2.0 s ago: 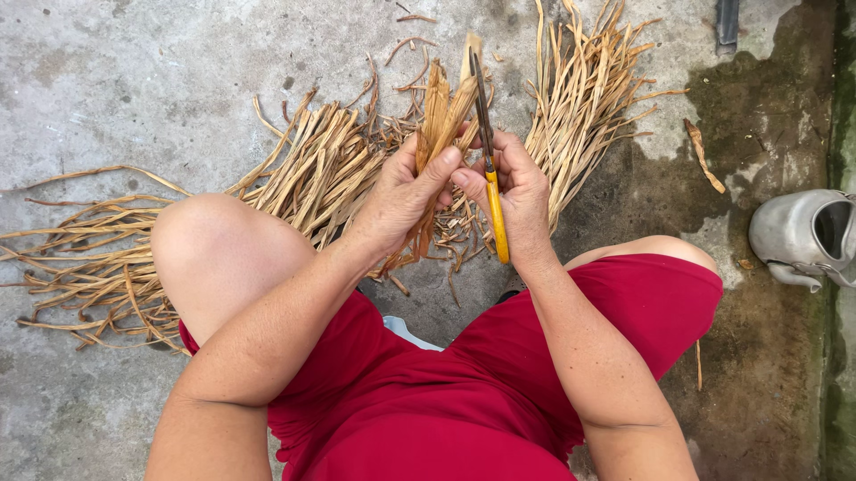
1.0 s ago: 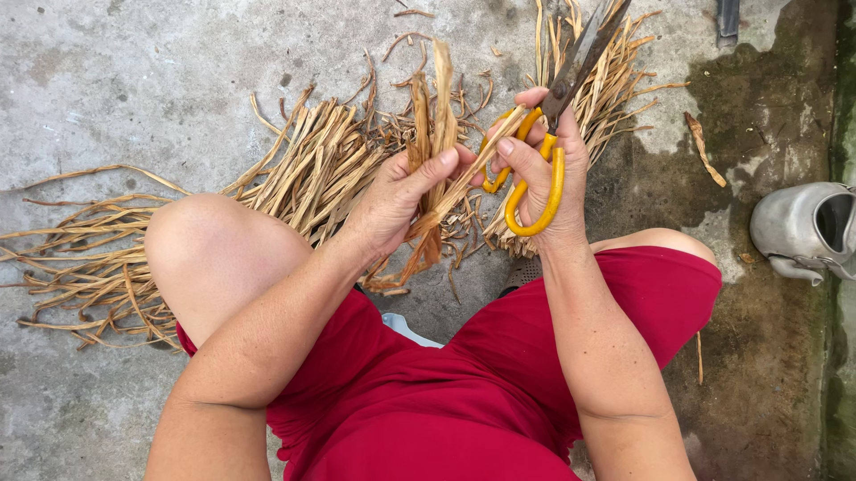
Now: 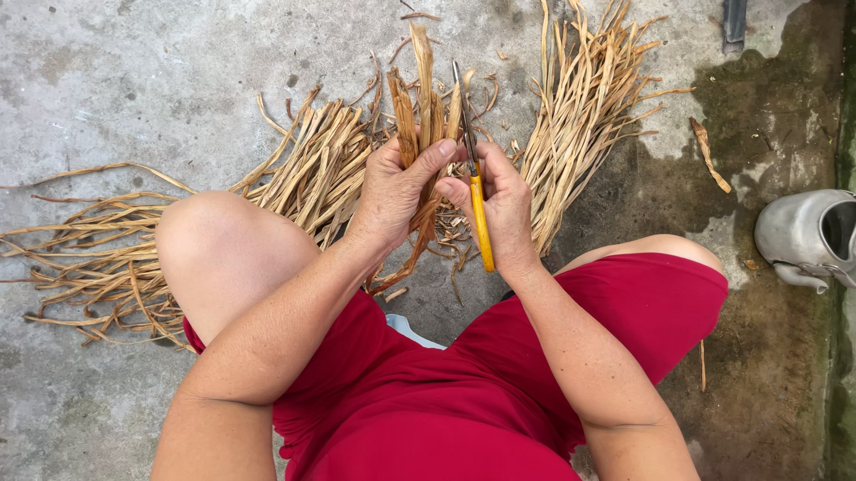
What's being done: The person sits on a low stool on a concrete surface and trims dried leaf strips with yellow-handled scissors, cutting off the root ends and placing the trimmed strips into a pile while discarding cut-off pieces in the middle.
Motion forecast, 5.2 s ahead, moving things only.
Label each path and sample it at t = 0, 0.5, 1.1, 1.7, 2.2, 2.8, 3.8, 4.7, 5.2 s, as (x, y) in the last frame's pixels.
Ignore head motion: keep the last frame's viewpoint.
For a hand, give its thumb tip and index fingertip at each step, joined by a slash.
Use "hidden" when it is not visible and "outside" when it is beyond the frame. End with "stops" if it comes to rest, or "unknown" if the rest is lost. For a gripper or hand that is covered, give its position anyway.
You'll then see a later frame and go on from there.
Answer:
yellow-handled scissors: (473, 174) (514, 152) (559, 138) (518, 192) (503, 196) (510, 172) (549, 146) (544, 146) (525, 158)
bunch of dried leaf strips: (425, 154) (430, 166) (457, 198) (399, 168) (394, 168) (413, 154) (457, 164) (407, 162) (427, 177)
left hand: (444, 147)/(451, 139) (452, 159)/(467, 153) (467, 194)/(496, 245) (419, 157)/(427, 174) (411, 163)/(421, 184) (442, 160)/(432, 145) (475, 187)/(467, 162) (409, 117)/(418, 129) (462, 171)/(462, 163)
right hand: (439, 181)/(455, 153) (476, 158)/(496, 128) (508, 160)/(533, 111) (475, 216)/(485, 160) (472, 215)/(478, 189) (466, 186)/(487, 147) (498, 150)/(535, 114) (498, 174)/(514, 128) (478, 168)/(506, 126)

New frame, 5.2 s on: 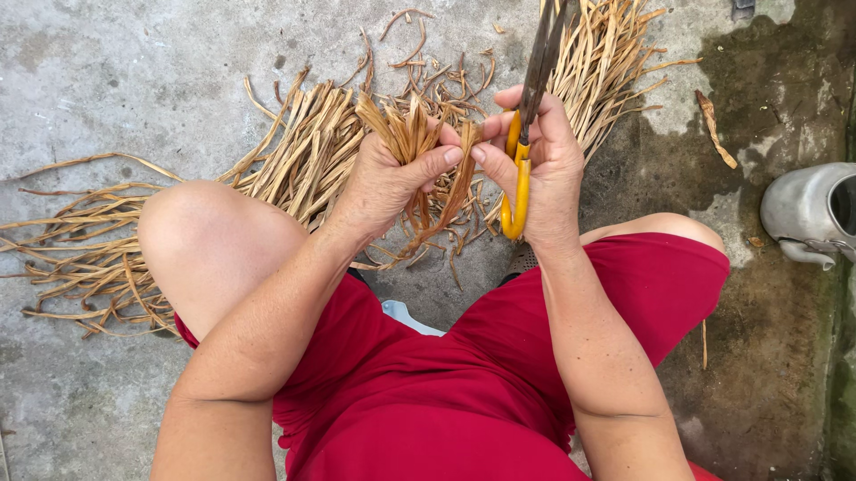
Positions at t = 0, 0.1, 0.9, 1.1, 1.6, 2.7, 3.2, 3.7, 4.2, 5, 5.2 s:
yellow-handled scissors: (523, 138) (524, 140) (514, 148) (491, 162) (469, 168) (454, 160) (461, 143) (561, 141) (426, 268) (515, 194) (529, 179)
bunch of dried leaf strips: (421, 160) (424, 159) (419, 156) (408, 142) (403, 140) (392, 132) (418, 125) (555, 112) (358, 142) (298, 144) (307, 163)
left hand: (457, 153)/(457, 145) (456, 152)/(455, 147) (453, 145)/(451, 136) (429, 120)/(427, 110) (428, 118)/(427, 116) (423, 105)/(429, 111) (435, 121)/(427, 81) (428, 114)/(500, 140) outside (301, 24)/outside (330, 77)/(390, 64)
right hand: (474, 149)/(502, 104) (473, 149)/(504, 102) (460, 160)/(500, 101) (435, 187)/(476, 108) (419, 200)/(459, 131) (414, 202)/(440, 130) (423, 160)/(436, 120) (502, 137)/(537, 101) (413, 283)/(401, 246) (491, 219)/(498, 158) (501, 212)/(512, 144)

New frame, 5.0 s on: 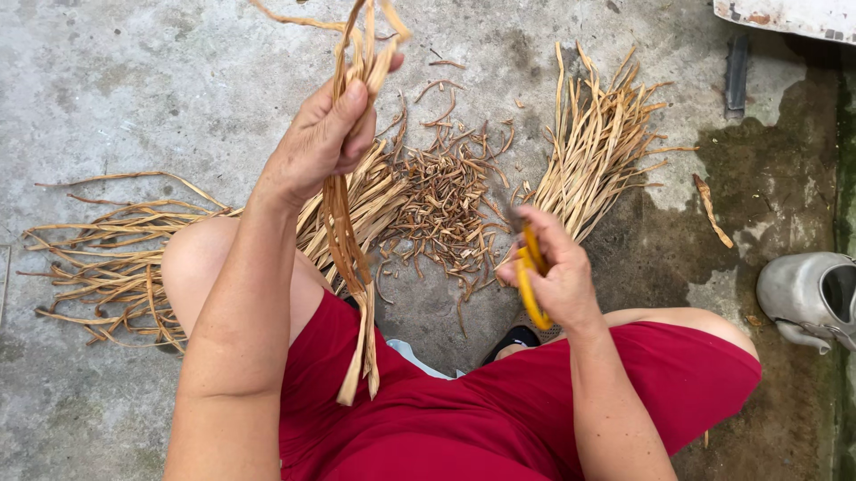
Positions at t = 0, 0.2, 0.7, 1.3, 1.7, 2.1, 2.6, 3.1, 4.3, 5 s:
yellow-handled scissors: (526, 247) (539, 235) (521, 241) (520, 245) (516, 249) (503, 247) (531, 248) (487, 267) (465, 265) (478, 238)
bunch of dried leaf strips: (340, 180) (347, 197) (371, 230) (367, 231) (367, 233) (369, 236) (370, 205) (390, 199) (343, 166) (338, 173)
left hand: (362, 85)/(400, 64) (380, 128)/(429, 123) (425, 203)/(458, 224) (427, 201)/(425, 230) (429, 200)/(436, 214) (441, 222)/(465, 217) (374, 166)/(428, 197) (414, 199)/(428, 188) (352, 131)/(384, 139) (347, 148)/(379, 164)
right hand: (502, 268)/(512, 213) (511, 262)/(527, 202) (503, 268)/(517, 213) (480, 276)/(515, 208) (479, 280)/(509, 219) (478, 266)/(484, 240) (519, 273)/(501, 223) (459, 294)/(461, 255) (462, 279)/(439, 256) (493, 237)/(450, 244)

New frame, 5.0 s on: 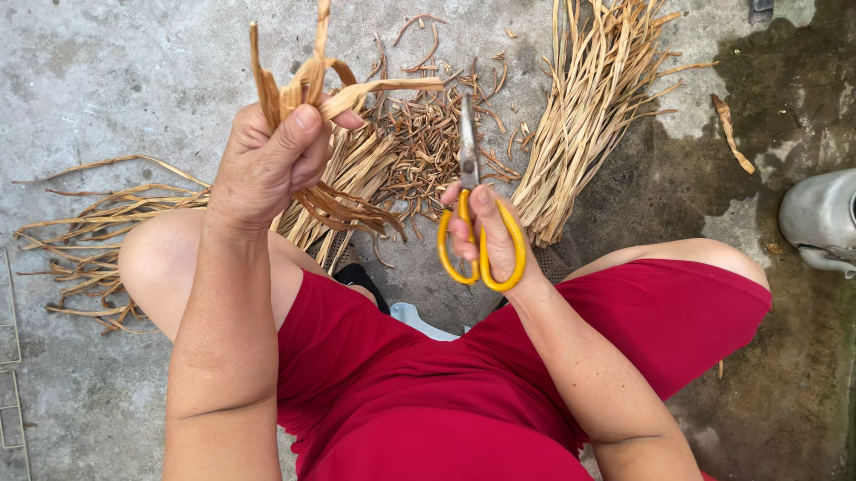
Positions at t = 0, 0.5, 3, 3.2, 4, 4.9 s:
yellow-handled scissors: (471, 194) (436, 194) (776, 134) (809, 147) (806, 134) (719, 124)
bunch of dried leaf strips: (305, 140) (309, 167) (534, 55) (579, 117) hidden hidden
left hand: (308, 111)/(351, 124) (300, 171)/(348, 195) (595, 8)/(587, 15) (642, 66)/(630, 62) (561, 215)/(564, 164) (338, 194)/(321, 178)
right hand: (486, 191)/(443, 203) (436, 196)/(408, 183) (813, 72)/(773, 102) (851, 77)/(809, 94) (796, 69)/(776, 86) (687, 59)/(679, 74)

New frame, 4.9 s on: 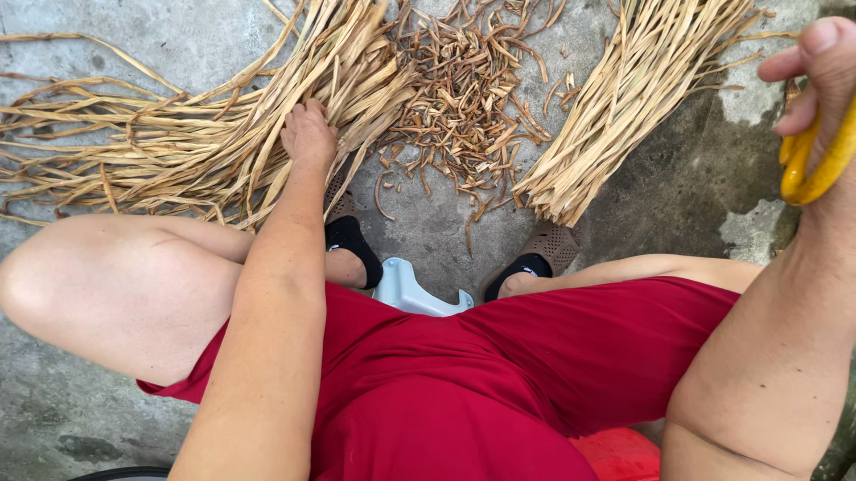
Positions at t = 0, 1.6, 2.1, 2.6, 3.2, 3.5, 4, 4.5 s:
yellow-handled scissors: (816, 147) (785, 84) (765, 68) (732, 47) (644, 81) (660, 78) (572, 122) (575, 115)
bunch of dried leaf strips: hidden (319, 17) (246, 34) (84, 71) (491, 112) (513, 97) (499, 70) (499, 72)
left hand: (338, 121)/(318, 99) (338, 29)/(335, 25) unknown
right hand: (816, 55)/(792, 69) (747, 38)/(783, 4) (700, 38)/outside (668, 36)/outside (575, 98)/(620, 28) (593, 85)/(643, 19) (511, 135)/(577, 54) (528, 115)/(550, 76)

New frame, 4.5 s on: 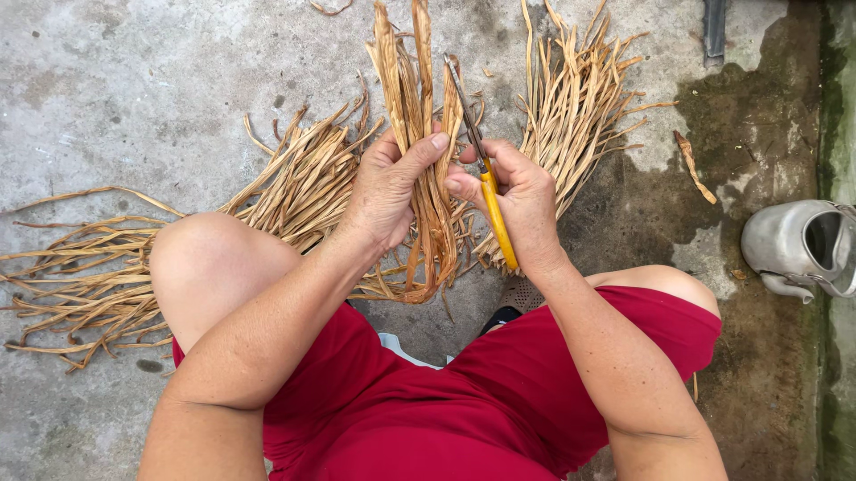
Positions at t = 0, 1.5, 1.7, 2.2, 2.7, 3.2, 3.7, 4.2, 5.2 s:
yellow-handled scissors: (487, 174) (550, 132) (540, 138) (513, 157) (477, 177) (470, 179) (497, 156) (512, 160) (533, 132)
bunch of dried leaf strips: (424, 154) (421, 162) (436, 168) (408, 157) (405, 155) (406, 156) (409, 158) (421, 165) (428, 179)
left hand: (437, 139)/(441, 131) (455, 162)/(451, 155) (484, 206)/(467, 144) (434, 141)/(435, 132) (437, 144)/(430, 137) (442, 146)/(433, 137) (441, 151)/(445, 146) (422, 132)/(451, 148) (442, 163)/(466, 159)
right hand: (451, 178)/(463, 151) (504, 150)/(522, 109) (492, 149)/(517, 113) (458, 177)/(490, 117) (433, 200)/(476, 137) (423, 200)/(471, 142) (453, 171)/(477, 138) (474, 171)/(499, 120) (491, 147)/(514, 103)

